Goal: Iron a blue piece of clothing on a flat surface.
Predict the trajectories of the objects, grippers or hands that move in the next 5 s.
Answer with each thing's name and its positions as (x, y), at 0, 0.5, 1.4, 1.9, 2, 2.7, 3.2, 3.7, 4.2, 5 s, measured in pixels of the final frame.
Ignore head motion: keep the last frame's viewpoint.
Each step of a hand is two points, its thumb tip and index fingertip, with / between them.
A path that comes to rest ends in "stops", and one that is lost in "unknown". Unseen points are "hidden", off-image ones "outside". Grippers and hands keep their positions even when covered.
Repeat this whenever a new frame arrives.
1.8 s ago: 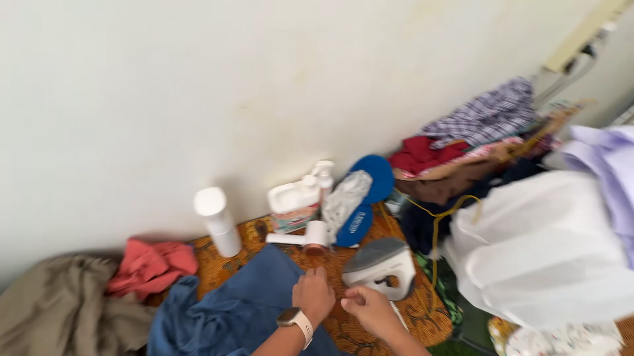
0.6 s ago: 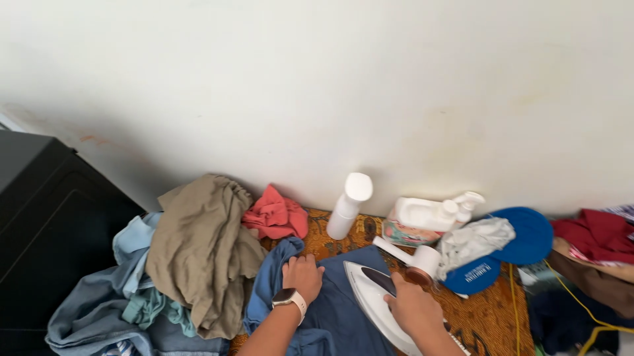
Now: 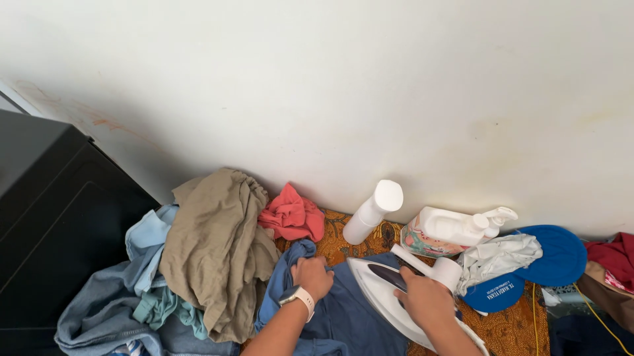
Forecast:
white and gray clothes iron: (392, 298) (397, 303) (406, 300) (394, 299) (404, 311) (403, 309) (403, 311) (404, 301) (408, 294) (394, 294)
dark blue garment: (335, 314) (336, 317) (341, 315) (336, 319) (339, 319) (337, 315) (337, 314) (335, 315) (341, 297) (335, 305)
left hand: (332, 273)/(326, 266) (331, 269)/(325, 265) (330, 269)/(327, 265) (331, 276)/(328, 267) (330, 274)/(325, 265) (309, 290)/(307, 278) (317, 279)/(310, 279) stops
right hand: (396, 293)/(403, 273) (404, 298)/(411, 278) (400, 281)/(418, 286) (383, 284)/(401, 275) (397, 294)/(412, 286) (395, 297)/(408, 283) (393, 298)/(408, 291) (399, 280)/(417, 287) (408, 281)/(424, 291) (387, 280)/(406, 280)

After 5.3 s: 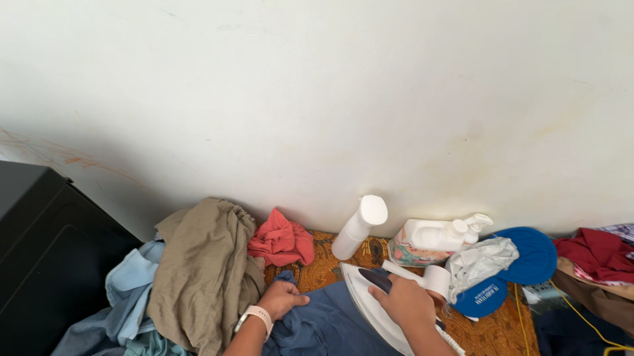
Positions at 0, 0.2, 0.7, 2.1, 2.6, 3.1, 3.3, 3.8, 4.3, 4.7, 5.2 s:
white and gray clothes iron: (378, 306) (378, 310) (398, 309) (387, 302) (380, 306) (381, 300) (378, 304) (375, 302) (382, 309) (382, 318) (381, 304)
dark blue garment: (322, 324) (324, 324) (330, 323) (324, 316) (320, 316) (321, 318) (321, 318) (322, 314) (322, 320) (320, 324) (333, 303)
right hand: (370, 290)/(390, 288) (367, 303)/(383, 290) (395, 294)/(415, 298) (384, 290)/(402, 296) (376, 303)/(392, 300) (374, 286)/(391, 293) (373, 291)/(392, 296) (373, 296)/(393, 292) (378, 297)/(399, 298) (376, 305)/(398, 304) (378, 295)/(401, 292)

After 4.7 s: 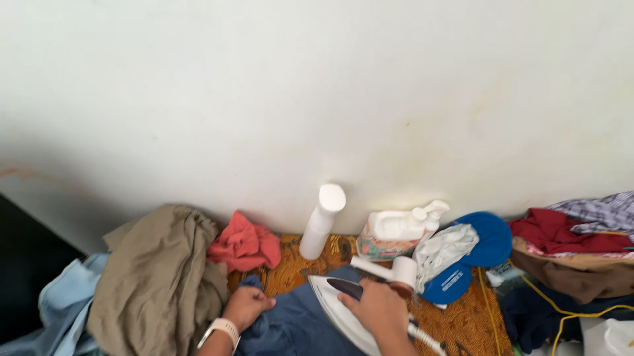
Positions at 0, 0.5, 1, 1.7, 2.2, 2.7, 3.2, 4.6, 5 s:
white and gray clothes iron: (347, 311) (346, 296) (341, 291) (350, 294) (347, 296) (352, 292) (346, 294) (348, 297) (351, 302)
dark blue garment: (290, 324) (305, 303) (297, 307) (298, 313) (296, 312) (296, 310) (294, 312) (295, 312) (291, 323)
right hand: (340, 298)/(362, 294) (341, 287)/(365, 283) (337, 272)/(360, 282) (340, 277)/(364, 286) (339, 281)/(361, 283) (346, 278)/(369, 285) (341, 282)/(364, 286) stops

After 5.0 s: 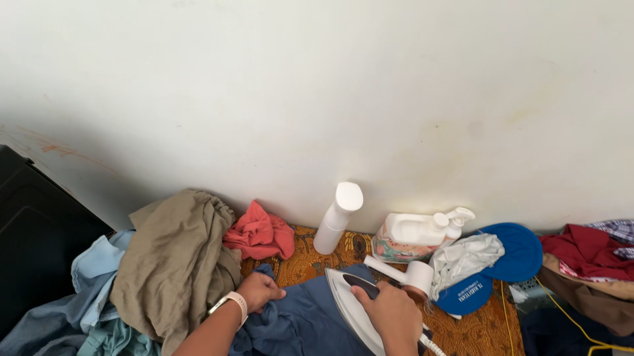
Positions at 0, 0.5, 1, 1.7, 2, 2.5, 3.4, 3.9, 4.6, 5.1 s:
white and gray clothes iron: (362, 307) (361, 305) (364, 305) (361, 303) (353, 310) (356, 298) (361, 281) (368, 280) (338, 299) (366, 288)
dark blue garment: (299, 320) (300, 322) (301, 324) (300, 322) (296, 324) (298, 319) (302, 296) (302, 290) (288, 302) (304, 298)
right hand: (353, 289)/(379, 295) (353, 288)/(378, 295) (357, 286)/(380, 293) (356, 286)/(380, 293) (344, 302)/(368, 298) (349, 282)/(371, 288) (362, 278)/(383, 282) (374, 280)/(390, 284) (342, 298)/(364, 300) (369, 279)/(390, 295)

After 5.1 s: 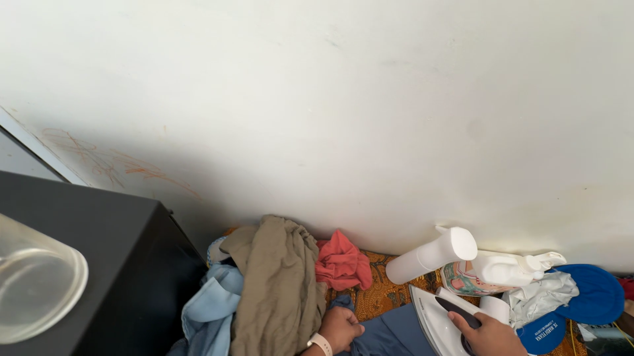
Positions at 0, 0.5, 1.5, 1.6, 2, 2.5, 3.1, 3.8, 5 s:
white and gray clothes iron: (446, 322) (456, 330) outside outside outside outside (447, 350) outside outside
dark blue garment: (388, 334) (391, 345) outside outside outside outside outside outside outside
left hand: (364, 328)/(357, 330) (368, 327)/(361, 328) (366, 351)/(362, 335) (365, 352)/(362, 339) (367, 352)/(363, 338) (366, 344)/(361, 331) (358, 342)/(350, 330) (361, 337)/(351, 328) (367, 343)/(354, 336)
right hand: (452, 316)/(471, 331) (458, 319)/(474, 323) outside (462, 355)/outside (457, 353)/outside (454, 344)/(473, 352) (446, 339)/(460, 334) (472, 348)/(486, 348) (472, 354)/outside

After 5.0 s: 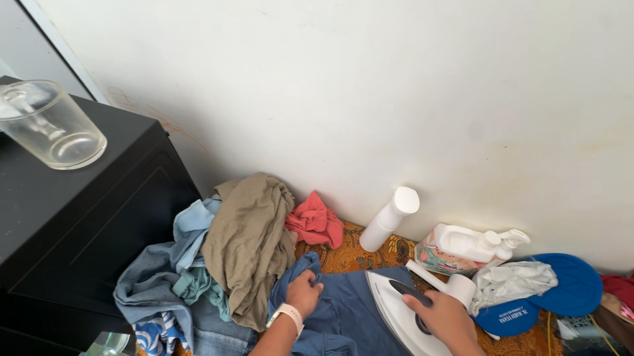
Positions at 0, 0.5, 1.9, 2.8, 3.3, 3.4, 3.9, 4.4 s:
white and gray clothes iron: (406, 310) (385, 318) (378, 310) (362, 306) (377, 304) (378, 311) (353, 315) (354, 323)
dark blue garment: (342, 313) (337, 308) (334, 313) (320, 306) (327, 307) (327, 308) (319, 314) (318, 309)
left hand: (322, 286)/(313, 281) (319, 275)/(310, 270) (328, 276)/(322, 268) (307, 275)/(302, 280) (309, 283)/(301, 277) (310, 282)/(302, 278) (307, 279)/(305, 271) (308, 279)/(304, 270)
right hand: (403, 298)/(422, 311) (384, 310)/(406, 312) (373, 300)/(396, 303) (358, 301)/(380, 301) (373, 294)/(394, 298) (373, 305)/(395, 303) (344, 313)/(364, 306) (348, 325)/(369, 318)

